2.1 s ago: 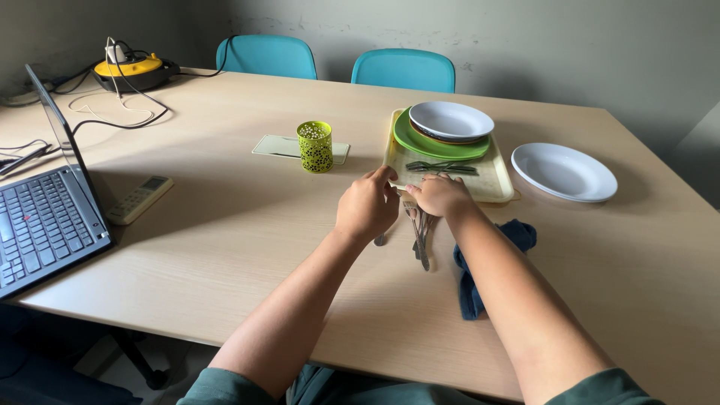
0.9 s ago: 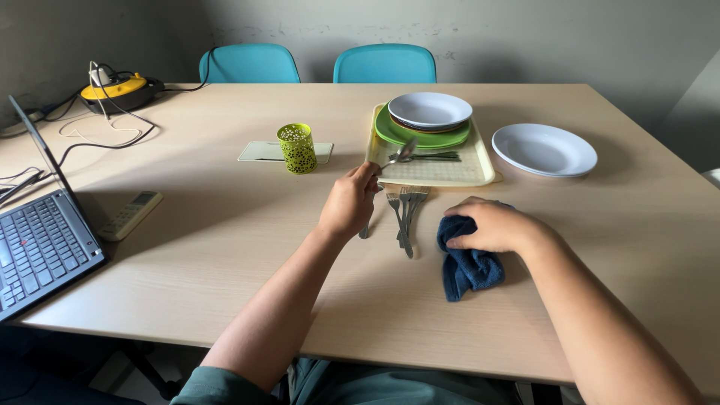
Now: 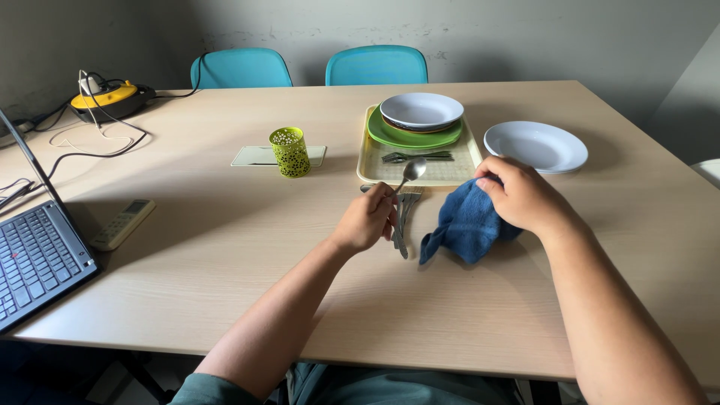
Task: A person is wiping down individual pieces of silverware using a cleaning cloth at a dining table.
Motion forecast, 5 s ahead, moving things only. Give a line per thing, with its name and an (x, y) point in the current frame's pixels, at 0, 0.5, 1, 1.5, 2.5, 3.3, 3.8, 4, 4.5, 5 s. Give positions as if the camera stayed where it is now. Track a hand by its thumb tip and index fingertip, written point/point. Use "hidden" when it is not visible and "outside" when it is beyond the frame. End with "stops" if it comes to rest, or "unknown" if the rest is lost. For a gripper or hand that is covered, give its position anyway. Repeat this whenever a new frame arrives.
blue cleaning cloth: (468, 223) (524, 205) (469, 215) (475, 222) (452, 236) (446, 230) (454, 209) (456, 212) (438, 225) (439, 217)
metal spoon: (402, 183) (405, 186) (413, 193) (413, 193) (419, 203) (420, 203) (412, 186) (415, 190) (417, 195) (424, 196)
left hand: (385, 202)/(397, 204) (391, 205)/(397, 208) (395, 209)/(404, 212) (396, 210)/(407, 210) (408, 217)/(412, 222) (411, 215)/(413, 225) (394, 200)/(406, 206) (399, 200)/(410, 207) (400, 207)/(417, 210) (411, 214)/(424, 209)
right hand: (483, 185)/(478, 179) (538, 152)/(531, 144) (496, 183)/(495, 169) (469, 176)/(484, 166) (436, 189)/(433, 191) (435, 188)/(430, 191) (462, 165)/(466, 163) (460, 167)/(471, 159) (440, 180)/(440, 177) (443, 181)/(438, 172)

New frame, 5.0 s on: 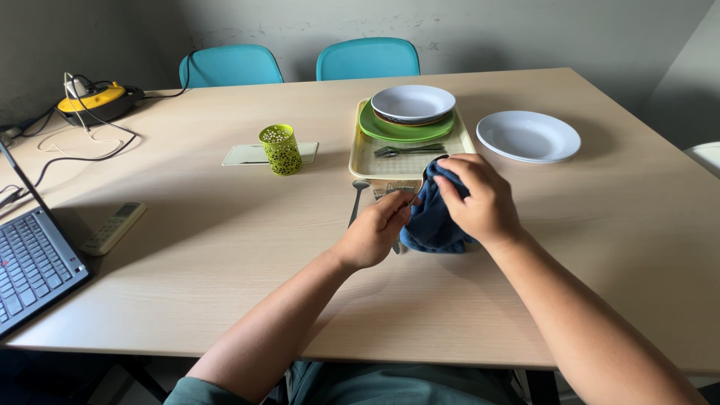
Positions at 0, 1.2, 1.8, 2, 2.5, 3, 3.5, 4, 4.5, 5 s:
blue cleaning cloth: (434, 214) (423, 235) (442, 214) (438, 220) (438, 219) (434, 228) (440, 226) (424, 239) (422, 239) (517, 178)
metal spoon: (419, 191) (420, 187) (405, 187) (414, 194) (415, 190) (414, 197) (423, 198) (434, 187) (438, 185) (424, 169)
left hand: (406, 211)/(419, 205) (400, 208)/(409, 201) (389, 200)/(399, 194) (396, 204)/(409, 202) (404, 212)/(413, 206) (404, 211)/(410, 208) (404, 211)/(405, 206) (403, 213)/(403, 215) (400, 211)/(404, 217) (394, 195)/(401, 202)
right hand: (437, 176)/(432, 167) (420, 196)/(413, 195) (449, 172)/(445, 162) (441, 177)/(437, 169) (440, 176)/(437, 170) (430, 188)/(426, 180) (446, 183)/(442, 180) (417, 205)/(413, 199) (413, 201)/(414, 202) (555, 124)/(564, 121)

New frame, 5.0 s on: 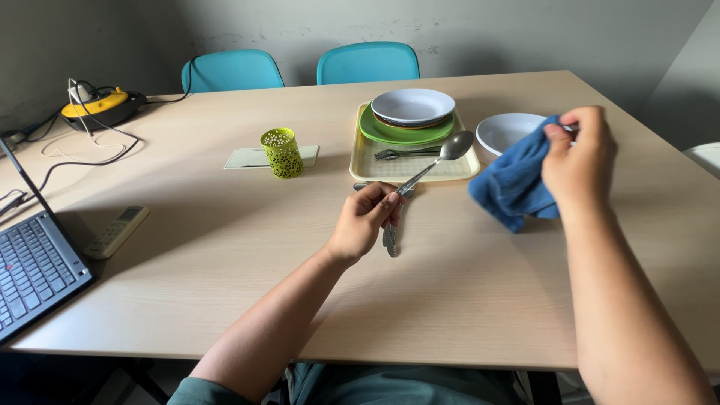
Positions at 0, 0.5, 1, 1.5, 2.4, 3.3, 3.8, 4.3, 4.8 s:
blue cleaning cloth: (516, 180) (508, 218) (485, 220) (474, 228) (474, 244) (483, 230) (475, 237) (509, 206) (450, 253)
metal spoon: (424, 171) (427, 177) (434, 198) (429, 202) (423, 210) (397, 178) (397, 180) (400, 181) (395, 230)
left hand: (395, 198)/(402, 204) (395, 200)/(401, 207) (408, 214)/(416, 218) (406, 218)/(415, 219) (404, 210)/(406, 211) (373, 187)/(385, 193) (373, 188)/(384, 194) (379, 189)/(385, 198) (423, 223)/(422, 207)
right hand: (553, 127)/(562, 124) (516, 150)/(524, 149) (492, 153)/(492, 148) (460, 189)/(455, 170) (451, 207)/(453, 203) (503, 179)/(489, 161) (466, 223)/(467, 212) (524, 148)/(529, 142) (436, 219)/(434, 199)

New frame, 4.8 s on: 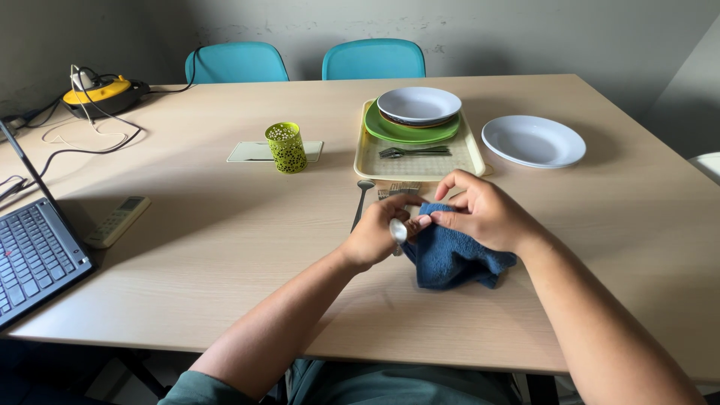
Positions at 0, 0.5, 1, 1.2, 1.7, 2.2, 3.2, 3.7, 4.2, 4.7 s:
blue cleaning cloth: (452, 253) (442, 249) (446, 243) (444, 243) (474, 227) (442, 232) (457, 223) (438, 231) (443, 231) (433, 237)
metal spoon: (397, 228) (372, 208) (395, 234) (395, 226) (416, 191) (415, 186) (409, 185) (418, 193) (419, 197) (419, 190)
left hand: (426, 222)/(425, 206) (413, 203)/(419, 211) (424, 220)/(423, 208) (420, 212)/(417, 207) (397, 200)/(400, 192) (407, 205)/(410, 210) (396, 204)/(405, 210) (408, 211)/(414, 211) (411, 213)/(417, 213) (408, 211)/(415, 207)
right hand: (439, 218)/(437, 198) (437, 247)/(414, 199) (430, 212)/(441, 209) (426, 201)/(434, 198) (464, 173)/(468, 163) (435, 185)/(440, 173) (466, 168)/(467, 156) (437, 184)/(433, 174) (439, 182)/(435, 176) (424, 198)/(418, 194)

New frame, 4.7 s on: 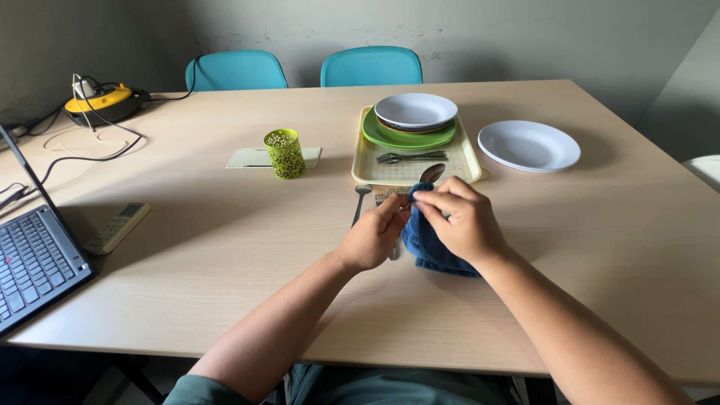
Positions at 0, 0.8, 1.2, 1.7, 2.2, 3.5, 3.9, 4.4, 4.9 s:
blue cleaning cloth: (431, 240) (434, 233) (436, 237) (495, 227) (471, 239) stops
metal spoon: (416, 194) (419, 191) (372, 156) (362, 173) (365, 209) (362, 222) (366, 234) (362, 229) (367, 224)
left hand: (406, 214)/(413, 210) (406, 210)/(414, 212) (365, 176)/(374, 181) (348, 183)/(349, 187) (353, 214)/(350, 211) (360, 227)/(346, 226) (372, 238)/(358, 229) (364, 232)/(361, 215) (365, 225)/(358, 208)
right hand: (421, 201)/(415, 197) (428, 188)/(428, 184) (435, 191)/(431, 190) (519, 171)/(518, 163) (449, 190)/(446, 177) (431, 180)/(423, 169) (428, 184)/(422, 175) (425, 184)/(423, 178) (438, 172)/(433, 174)

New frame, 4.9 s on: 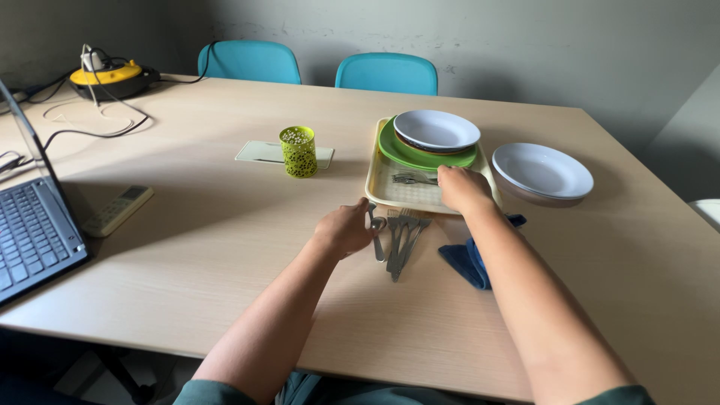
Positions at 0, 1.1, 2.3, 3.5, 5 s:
blue cleaning cloth: (470, 259) (470, 259) (486, 254) (479, 250) (462, 247)
metal fork: (428, 180) (427, 188) (429, 190) (429, 195) (436, 211)
left hand: (371, 231)/(365, 213) (404, 217)/(413, 217) (405, 207)/(413, 209) (407, 218)/(412, 215) (418, 230)/(422, 227)
right hand: (449, 185)/(443, 186) (395, 370)/(400, 369) (504, 214)/(507, 204) (473, 201)/(481, 183) (465, 196)/(472, 192)

